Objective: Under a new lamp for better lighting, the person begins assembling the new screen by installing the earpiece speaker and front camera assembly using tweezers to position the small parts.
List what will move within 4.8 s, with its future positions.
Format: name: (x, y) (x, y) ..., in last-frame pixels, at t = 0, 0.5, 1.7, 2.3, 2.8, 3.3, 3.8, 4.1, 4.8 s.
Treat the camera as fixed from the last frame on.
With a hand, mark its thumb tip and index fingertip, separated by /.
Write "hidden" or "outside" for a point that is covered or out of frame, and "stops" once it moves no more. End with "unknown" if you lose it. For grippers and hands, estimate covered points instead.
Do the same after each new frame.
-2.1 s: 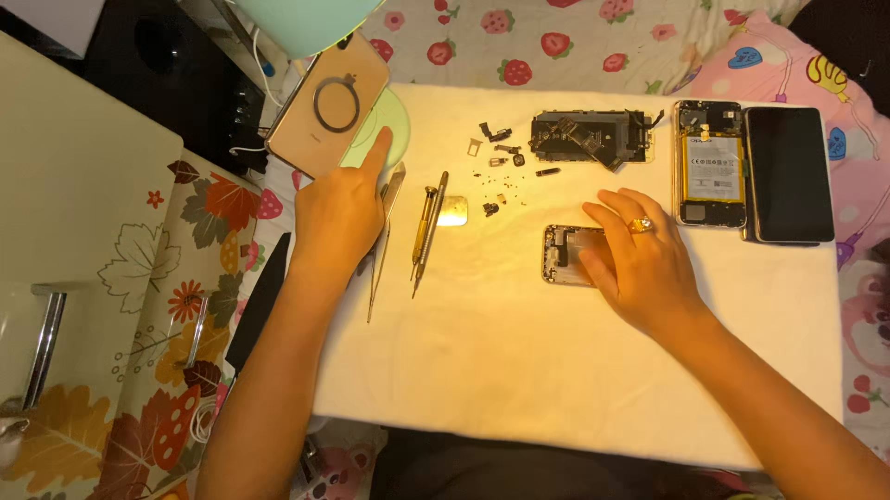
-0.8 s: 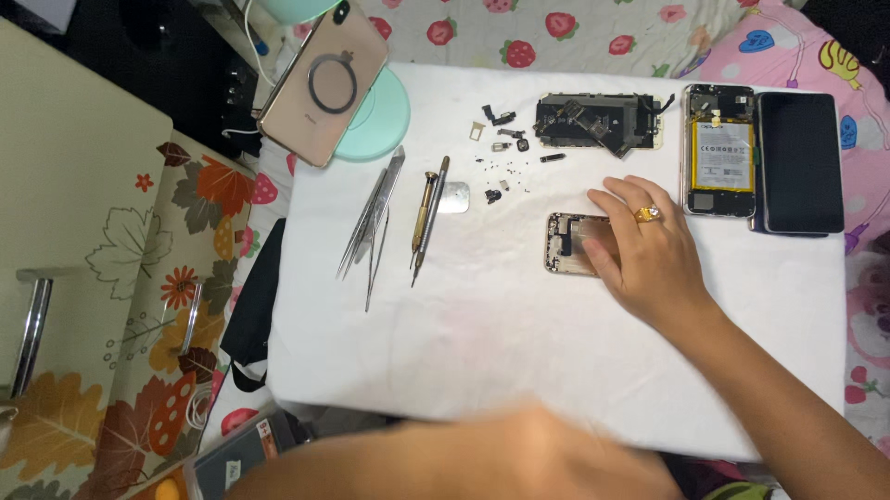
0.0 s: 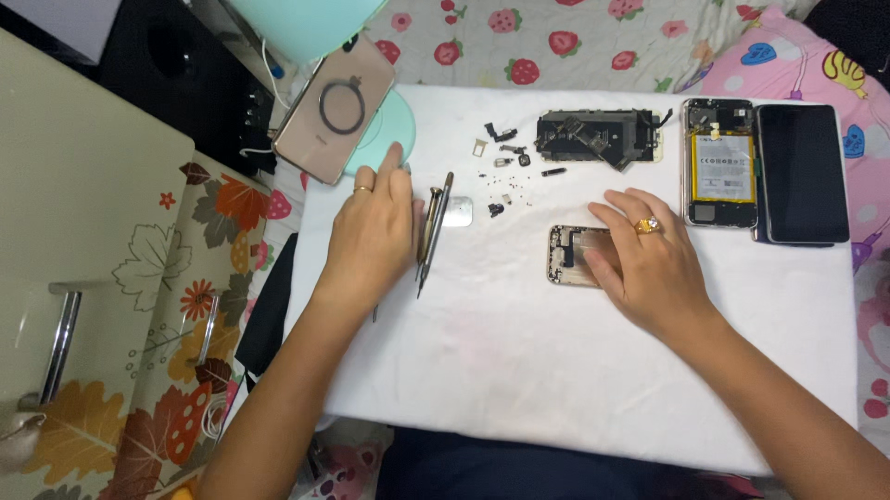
left hand: (417, 205)/(401, 202) (415, 198)/(397, 190) (444, 234)/(423, 235) (445, 229)/(425, 230) (369, 200)/(387, 145) (387, 200)/(393, 142) (378, 193)/(392, 144) (385, 199)/(395, 162) (431, 224)/(421, 225)
right hand: (587, 258)/(596, 215) (588, 255)/(595, 212) (641, 245)/(622, 229) outside (633, 317)/(604, 298) (598, 304)/(606, 232) (585, 300)/(600, 228) (584, 296)/(599, 227) (569, 288)/(587, 221)

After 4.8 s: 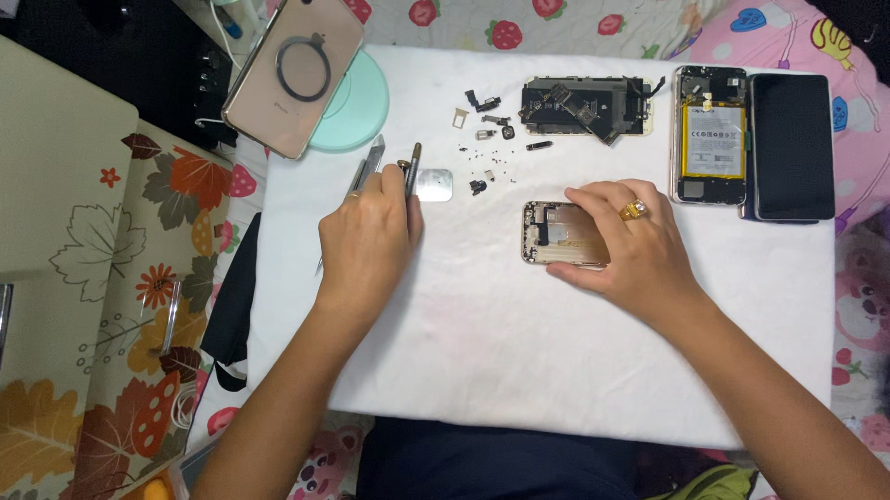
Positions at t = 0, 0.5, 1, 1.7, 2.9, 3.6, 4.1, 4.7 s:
gold phone rear housing: (585, 235) (588, 238) (589, 225) (555, 237) (560, 245) (557, 247) (560, 255) (555, 248)
left hand: (405, 206)/(394, 207) (424, 213)/(422, 198) (533, 217)/(553, 206) (537, 207)/(547, 183) (536, 215)/(534, 184) (534, 214)/(538, 196) (539, 227)/(530, 213) (487, 185)/(481, 185)
right hand: (551, 271)/(570, 201) (550, 267)/(576, 209) (582, 240)/(604, 187) (577, 224)/(560, 195) (574, 216)/(569, 224) (565, 215)/(559, 223) (559, 220)/(563, 232) (554, 284)/(539, 219)

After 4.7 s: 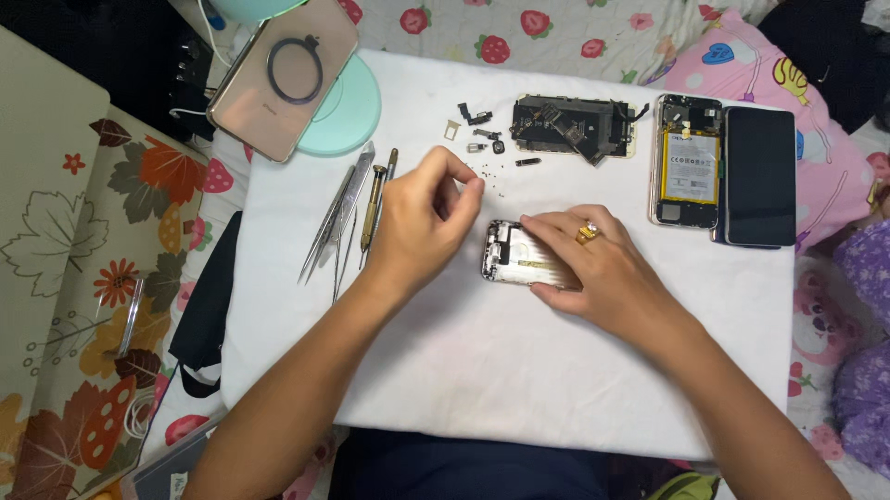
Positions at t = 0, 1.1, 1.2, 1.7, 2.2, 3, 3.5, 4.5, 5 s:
gold phone rear housing: (545, 258) (538, 256) (535, 255) (543, 240) stops
small black bar-shaped phone component: (528, 161) hidden hidden (532, 255) (531, 268) (512, 267) (519, 281) stops
left hand: (480, 193)/(473, 192) (509, 159)/(516, 166) (509, 151)/(516, 157) (528, 262)/(538, 225) (514, 272)/(521, 268) (497, 272)/(495, 266) (498, 287)/(500, 279) (491, 265)/(501, 259) (508, 287)/(512, 280)
right hand: (538, 293)/(526, 229) (567, 254)/(562, 227) (574, 248)/(557, 225) (540, 278)/(539, 253) (542, 284)/(534, 273) (531, 311)/(537, 263) (529, 308)/(534, 273) stops

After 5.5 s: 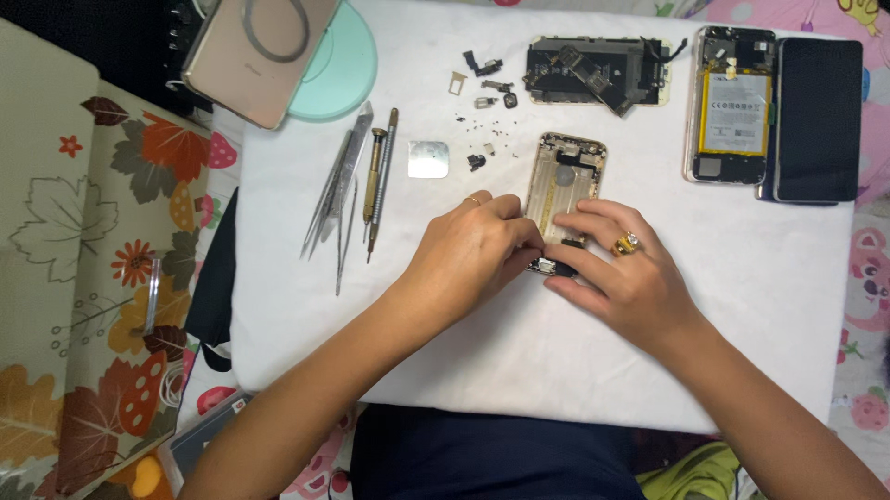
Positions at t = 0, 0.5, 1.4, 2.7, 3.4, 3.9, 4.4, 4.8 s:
brass precision screwdriver: (373, 176) (373, 176) (391, 131) (476, 85) (474, 104) (467, 98) (474, 106) (511, 139)
left hand: (524, 258)/(528, 253) (367, 174)/(356, 173) (385, 138)/(383, 136) (498, 102)/(481, 90) (496, 125)/(482, 109) (490, 112)/(474, 101) (497, 119)/(477, 106) (527, 148)/(511, 129)
right hand: (547, 281)/(550, 256) (545, 278)/(539, 265) (549, 277)/(542, 265) (548, 276)/(545, 246) (571, 207)/(576, 194) (588, 197)/(586, 190) (575, 189)/(580, 173) (559, 195)/(570, 185)

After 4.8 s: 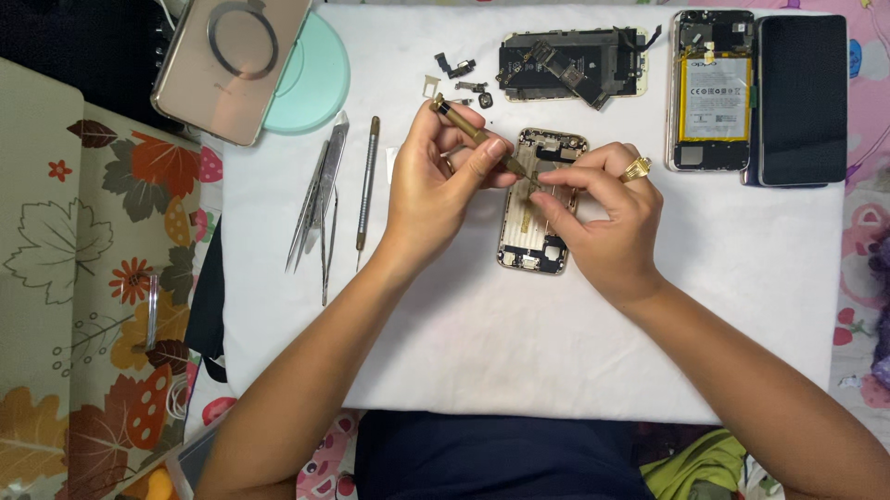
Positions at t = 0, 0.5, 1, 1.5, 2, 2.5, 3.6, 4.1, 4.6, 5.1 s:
brass precision screwdriver: (483, 139) (485, 143) (483, 143) (484, 147) (426, 115) (396, 106) (447, 136) (462, 150) stops
left hand: (498, 148)/(482, 128) (501, 154)/(486, 134) (497, 151)/(484, 132) (501, 154)/(483, 138) (448, 121)/(424, 111) (420, 111)/(396, 106) (464, 144)/(443, 132) (479, 160)/(455, 148) (483, 165)/(459, 152) (483, 167)/(459, 153)
right hand: (535, 192)/(546, 181) (537, 192)/(547, 196) (537, 193)/(548, 194) (535, 193)/(546, 198) (509, 188)/(519, 192) (489, 184)/(495, 183) (519, 191)/(535, 192) (526, 201)/(548, 202) stops

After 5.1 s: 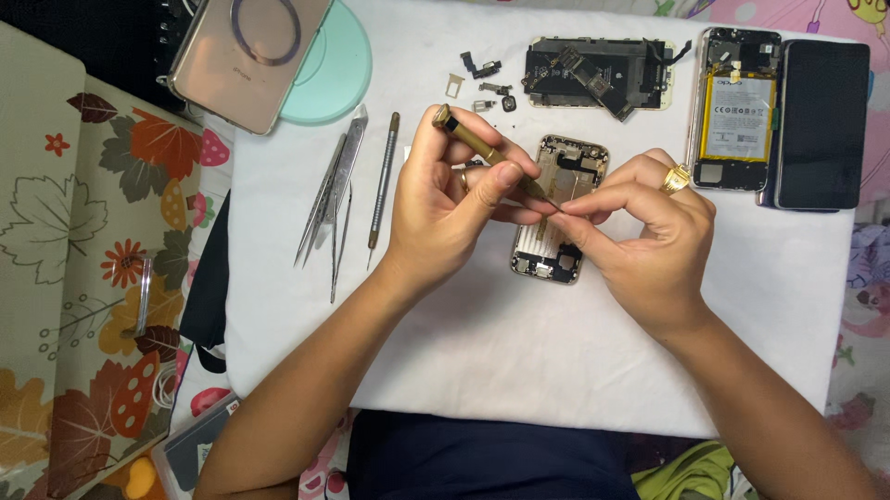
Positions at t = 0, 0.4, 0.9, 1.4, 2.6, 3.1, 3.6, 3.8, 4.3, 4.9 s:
brass precision screwdriver: (496, 158) (496, 158) (497, 160) (495, 161) (481, 192) hidden hidden hidden hidden hidden
left hand: (515, 173)/(489, 156) (513, 172)/(489, 155) (514, 174)/(489, 157) (513, 174)/(487, 157) (504, 218)/(459, 146) (524, 258)/(526, 229) (526, 261)/(533, 232) (526, 266)/(538, 240) (534, 270)/(562, 259) (545, 242)/(565, 224)
right hand: (546, 213)/(570, 214) (546, 211)/(572, 213) (548, 211)/(571, 215) (550, 211)/(571, 216) (568, 265)/(581, 264) (541, 284)/(537, 261) (541, 282)/(534, 263) (542, 281)/(537, 265) (543, 277)/(543, 267) (536, 262)/(537, 251)

